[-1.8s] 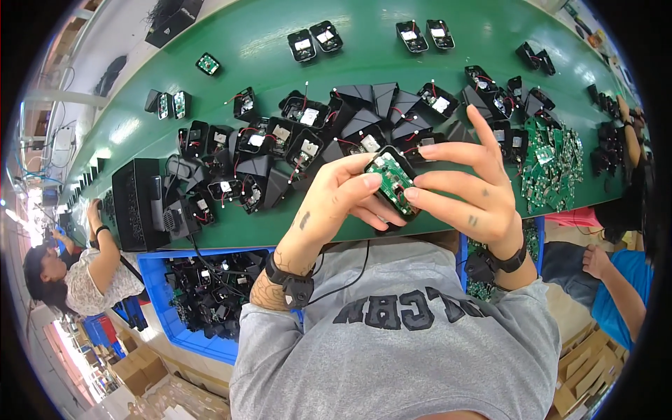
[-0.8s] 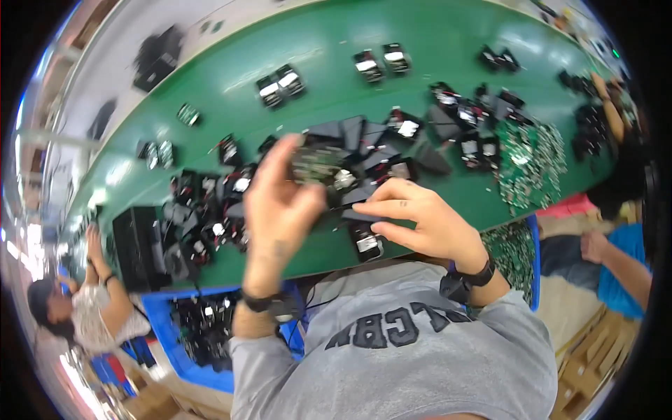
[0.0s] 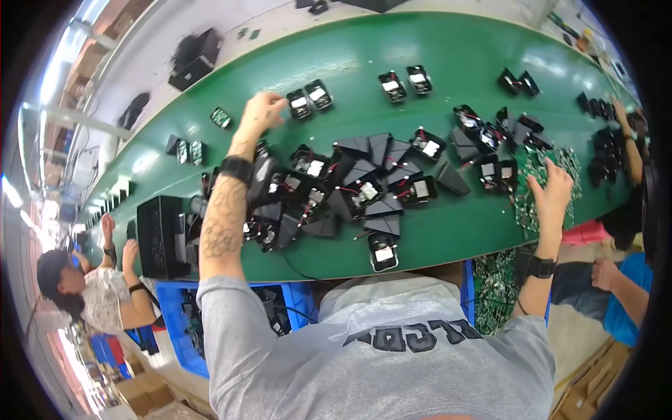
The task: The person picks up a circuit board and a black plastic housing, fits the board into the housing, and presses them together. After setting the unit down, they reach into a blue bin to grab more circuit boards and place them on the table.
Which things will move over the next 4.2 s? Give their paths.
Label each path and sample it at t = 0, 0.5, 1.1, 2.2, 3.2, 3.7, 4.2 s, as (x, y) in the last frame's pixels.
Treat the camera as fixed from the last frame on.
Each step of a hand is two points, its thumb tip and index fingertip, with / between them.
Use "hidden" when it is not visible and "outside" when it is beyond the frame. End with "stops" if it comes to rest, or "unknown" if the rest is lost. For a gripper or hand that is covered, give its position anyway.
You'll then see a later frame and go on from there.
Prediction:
black plastic housing: (298, 104) (277, 121) (357, 213) (377, 215) stops
green circuit board: hidden hidden (452, 181) (415, 189) (388, 218) (387, 220) (382, 216)
left hand: (281, 102)/(277, 100) (278, 112)/(274, 107) (357, 222)/(354, 184) (378, 231)/(366, 186) (378, 230)/(361, 183) (377, 232)/(361, 183) (385, 228)/(369, 182)
right hand: (536, 177)/(548, 158) (541, 162)/(541, 158) (464, 202)/(463, 185) (421, 220)/(427, 203) (405, 242)/(408, 225) (406, 242)/(406, 227) (405, 233)/(395, 220)

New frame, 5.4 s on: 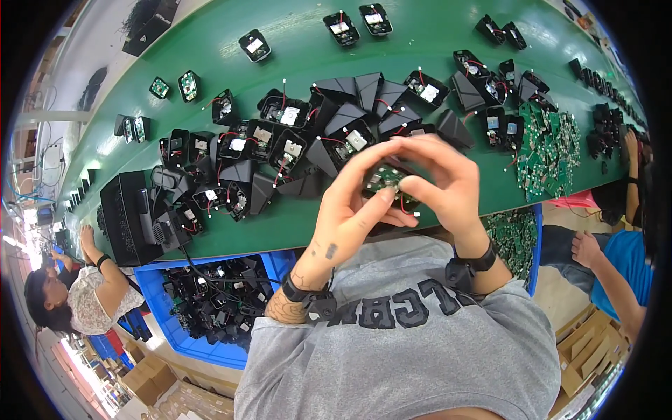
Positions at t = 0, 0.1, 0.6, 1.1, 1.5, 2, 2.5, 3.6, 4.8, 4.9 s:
black plastic housing: (391, 182) (383, 171) (390, 181) (388, 175) (397, 186) (412, 202) (381, 181) (377, 178) (375, 196) (376, 202)
green circuit board: (390, 181) (382, 171) (389, 180) (389, 176) (397, 186) (412, 203) (381, 181) hidden (374, 196) (376, 202)
left hand: (387, 192)/(387, 140) (381, 182)/(374, 141) (394, 187)/(385, 157) (382, 188)/(369, 152) (386, 190)/(390, 159) (389, 199)/(412, 197) (381, 193)/(373, 156) (382, 192)/(371, 157) (355, 184)/(370, 171) (356, 186)/(379, 185)
right hand: (405, 183)/(403, 144) (408, 189)/(410, 157) (415, 173)/(413, 172) (407, 193)/(411, 187) (426, 185)/(420, 187) (438, 205)/(428, 203) (416, 198)/(417, 195) (400, 186)/(400, 179) (418, 193)/(400, 186) (419, 202)/(401, 196)

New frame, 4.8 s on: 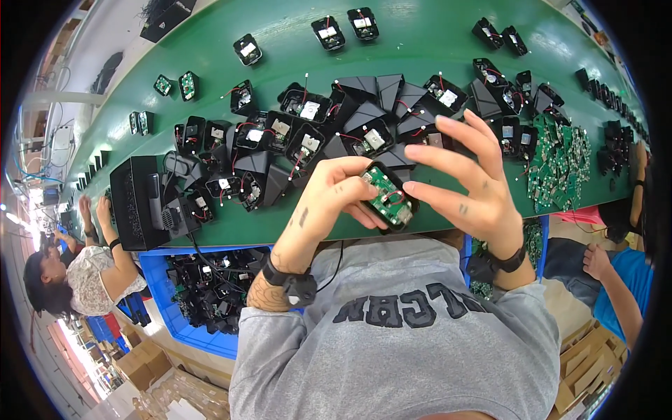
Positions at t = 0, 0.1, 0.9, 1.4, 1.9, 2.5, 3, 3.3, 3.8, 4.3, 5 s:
black plastic housing: (388, 196) (391, 203) (396, 193) (416, 147) (312, 71) (262, 60) stops
green circuit board: (387, 196) (391, 203) (395, 192) hidden hidden (262, 60) stops
black plastic housing: (248, 49) (248, 49) (248, 49) (248, 49) (248, 49) (248, 49) (213, 43) (377, 126) (418, 165) (424, 170) (428, 182)
green circuit board: hidden hidden hidden hidden hidden hidden (457, 159) (465, 167) (470, 190) (430, 176) (429, 181)
left hand: (371, 182)/(385, 171) (372, 184)/(393, 185) (385, 183)/(397, 167) (387, 177)/(375, 132) (293, 103)/(282, 59) (214, 46)/(204, 45) (224, 55)/(220, 43) (349, 131)/(364, 96) (400, 161)/(410, 125) (414, 173)/(414, 133) (438, 200)/(422, 132)
right hand: (432, 196)/(416, 187) (433, 204)/(416, 197) (422, 197)/(423, 193) (404, 167)/(411, 158) (527, 146)/(528, 137) (592, 144)/(586, 144) (473, 154)/(471, 139) (479, 147)/(475, 136) (478, 158)/(472, 145) (442, 160)/(440, 147) (426, 179)/(418, 137)

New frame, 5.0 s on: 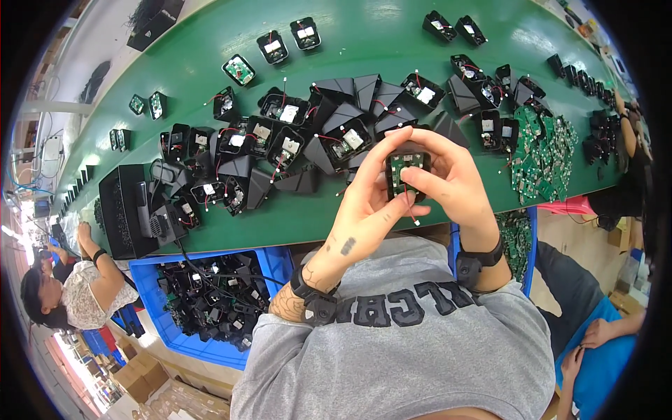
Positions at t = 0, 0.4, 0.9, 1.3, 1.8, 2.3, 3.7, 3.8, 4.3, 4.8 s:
black plastic housing: (407, 176) (381, 154) (396, 157) (399, 167) (395, 173) (388, 165) (394, 168) (394, 167) (380, 158) (388, 176)
green circuit board: (407, 175) (380, 154) (396, 156) (401, 166) (405, 177) (396, 165) (403, 172) (402, 173) (394, 174) (386, 176)
left hand: (417, 194)/(398, 127) (404, 175)/(373, 122) (413, 191)/(383, 117) (399, 186)/(380, 138) (399, 189)/(396, 148) (394, 180)/(382, 141) (400, 187)/(394, 147) (398, 188)/(393, 148) (388, 174)/(381, 141) (372, 164)/(389, 164)
right hand: (404, 174)/(395, 133) (411, 189)/(409, 164) (405, 189)/(402, 179) (429, 178)/(422, 188) (419, 188)/(419, 189) (418, 179)/(418, 177) (418, 186)/(420, 184) (418, 184)/(420, 183) (409, 166)/(403, 159) (422, 189)/(407, 177)

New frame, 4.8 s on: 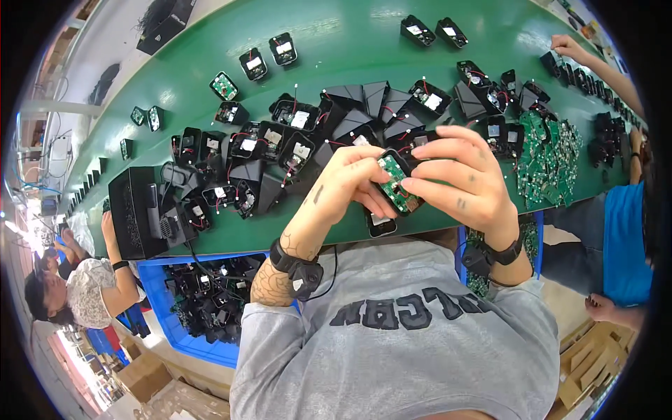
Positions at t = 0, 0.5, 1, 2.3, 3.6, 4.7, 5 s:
black plastic housing: (397, 183) (396, 167) (401, 138) (303, 40) stops
green circuit board: (396, 183) (397, 167) (407, 141) (303, 40) stops
black plastic housing: (253, 64) (253, 64) (253, 64) (247, 69) (390, 179) (399, 178) (407, 171)
green circuit board: hidden hidden hidden hidden (457, 159) (414, 191) (415, 181)
left hand: (381, 170)/(398, 170) (389, 167)/(393, 146) (396, 150)/(392, 114) (251, 66)/(239, 60) (387, 170)/(403, 138) (400, 186)/(414, 145) (402, 193)/(408, 131)
right hand: (430, 195)/(415, 184) (417, 181)/(419, 174) (413, 188)/(411, 156) (529, 193)/(544, 187) (468, 161)/(465, 122) (429, 182)/(421, 159) (426, 176)/(424, 150)

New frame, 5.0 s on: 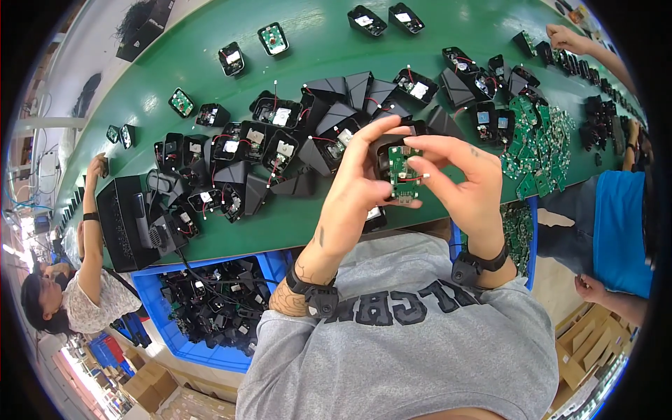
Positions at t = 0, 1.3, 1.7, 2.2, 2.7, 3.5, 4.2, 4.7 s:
black plastic housing: (395, 165) (384, 147) (404, 161) (391, 171) (390, 168) (387, 167) (399, 149) (408, 129)
green circuit board: (404, 173) (383, 147) (402, 161) (391, 171) (401, 173) (385, 166) (407, 145) (398, 131)
left hand: (391, 187)/(395, 121) (409, 169)/(380, 112) (425, 190)/(397, 127) (390, 187)/(374, 128) (401, 182)/(394, 140) (376, 161)/(389, 145) (404, 164)/(392, 126) (400, 136)/(384, 102)
right hand: (416, 167)/(412, 140) (419, 166)/(428, 137) (422, 160)/(419, 157) (420, 182)/(419, 178) (414, 179)/(416, 174) (420, 188)/(410, 176) (413, 157)/(417, 151) (410, 186)/(409, 142)

